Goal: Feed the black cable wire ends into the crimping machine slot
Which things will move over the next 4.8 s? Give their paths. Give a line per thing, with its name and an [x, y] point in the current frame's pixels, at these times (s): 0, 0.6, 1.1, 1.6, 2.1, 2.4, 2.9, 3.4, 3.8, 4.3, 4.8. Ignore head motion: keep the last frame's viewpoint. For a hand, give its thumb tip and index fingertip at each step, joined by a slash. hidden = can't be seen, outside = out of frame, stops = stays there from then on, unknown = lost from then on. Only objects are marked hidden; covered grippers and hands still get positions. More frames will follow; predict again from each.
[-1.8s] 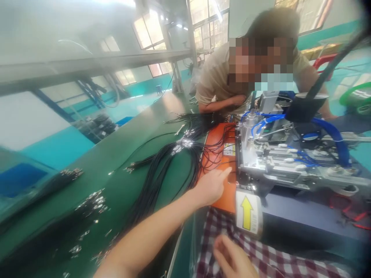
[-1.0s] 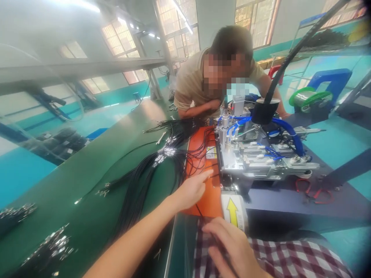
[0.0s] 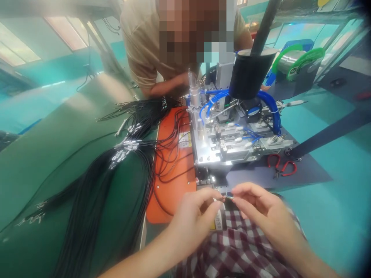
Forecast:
black cable with exposed wire ends: [162, 206] [158, 208] [158, 209] [158, 206] [156, 214] [157, 208] [157, 209] [156, 209] [157, 207] [157, 205] [158, 202]
left hand: [220, 203]/[225, 210] [216, 203]/[213, 209] [214, 205]/[216, 213] [216, 198]/[216, 206] [210, 212]/[211, 225] [217, 208]/[218, 216] [217, 202]/[218, 205] [209, 190]/[208, 199] [208, 189]/[210, 189] [213, 197]/[211, 199] [212, 193]/[208, 195]
right hand: [235, 199]/[233, 198] [225, 200]/[224, 198] [227, 196]/[227, 207] [228, 188]/[230, 196] [231, 207]/[229, 222] [218, 201]/[231, 210] [221, 192]/[225, 203] [217, 194]/[217, 197] [212, 189]/[215, 197] [216, 190]/[218, 197] [213, 192]/[218, 204]

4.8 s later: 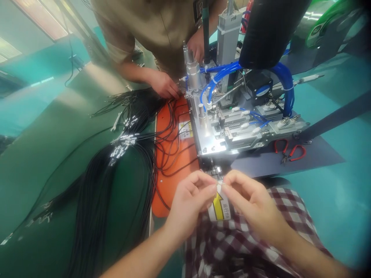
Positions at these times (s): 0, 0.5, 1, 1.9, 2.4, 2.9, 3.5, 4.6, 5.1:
black cable with exposed wire ends: [161, 198] [160, 204] [161, 204] [161, 199] [161, 203] [160, 205] [161, 206] [160, 207] [160, 204]
left hand: [219, 186]/[215, 188] [216, 183]/[213, 189] [219, 187]/[216, 193] [223, 196]/[217, 201] [221, 192]/[216, 196] [219, 189]/[213, 195] [223, 190]/[219, 195] [222, 193]/[218, 197] [222, 191]/[223, 193]
right hand: [220, 185]/[226, 196] [215, 189]/[220, 202] [224, 189]/[226, 197] [225, 189]/[228, 197] [230, 182]/[229, 188] [229, 191]/[225, 191] [233, 189]/[226, 192] [230, 191]/[228, 196] [234, 191]/[226, 192]

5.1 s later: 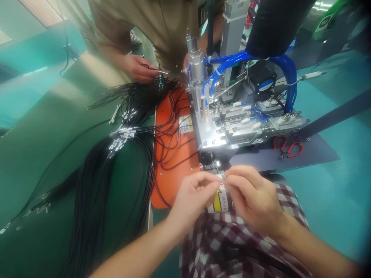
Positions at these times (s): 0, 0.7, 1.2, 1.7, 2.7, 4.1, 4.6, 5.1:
black cable with exposed wire ends: [160, 195] [161, 194] [161, 195] [161, 195] [162, 191] [164, 193] [167, 192] [165, 190]
left hand: [222, 183]/[222, 186] [220, 183]/[223, 183] [221, 186]/[220, 187] [221, 183]/[218, 185] [223, 188]/[221, 188] [225, 190]/[223, 190] [232, 197]/[231, 191] [229, 194]/[226, 185]
right hand: [232, 183]/[225, 184] [233, 183]/[225, 185] [231, 183]/[226, 185] [233, 181]/[233, 184] [235, 186]/[233, 185] [235, 191]/[233, 197] [231, 190]/[243, 201] [233, 186]/[234, 194]

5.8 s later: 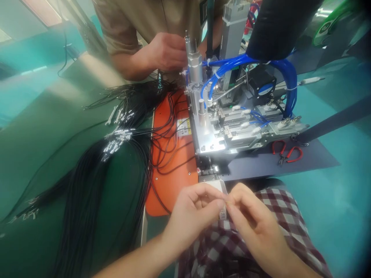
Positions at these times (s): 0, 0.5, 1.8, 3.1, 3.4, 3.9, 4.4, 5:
left hand: [227, 201]/[227, 203] [225, 202]/[225, 204] [221, 196]/[215, 203] [220, 195]/[223, 193] [219, 194]/[221, 193] [220, 197]/[218, 197] [220, 197]/[216, 201] [214, 188]/[211, 195]
right hand: [228, 202]/[231, 218] [228, 197]/[234, 211] [232, 199]/[223, 194] [232, 197]/[226, 196] [230, 194]/[226, 193] [225, 195]/[226, 200] [222, 195]/[225, 203] [228, 195]/[229, 204]

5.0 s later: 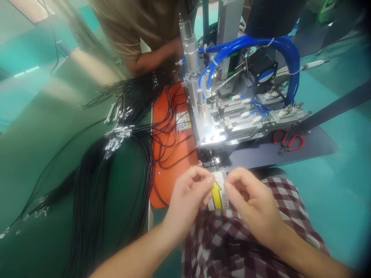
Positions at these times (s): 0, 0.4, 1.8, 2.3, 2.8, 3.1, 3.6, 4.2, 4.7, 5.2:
black cable with exposed wire ends: [158, 195] [160, 193] [157, 191] [156, 186] stops
left hand: [216, 179]/[212, 185] [222, 181]/[216, 187] [210, 171]/[215, 171] [205, 170]/[214, 162] [205, 171]/[213, 160] [206, 170]/[212, 162] [203, 168]/[212, 161] [206, 167]/[214, 160] stops
right hand: [230, 185]/[231, 193] [223, 182]/[225, 193] [222, 161]/[228, 170] [220, 155]/[224, 164] [221, 160]/[221, 165] [220, 159]/[224, 168] [221, 161]/[222, 166] [220, 159]/[223, 166] [222, 159]/[222, 164] [223, 157]/[223, 162]

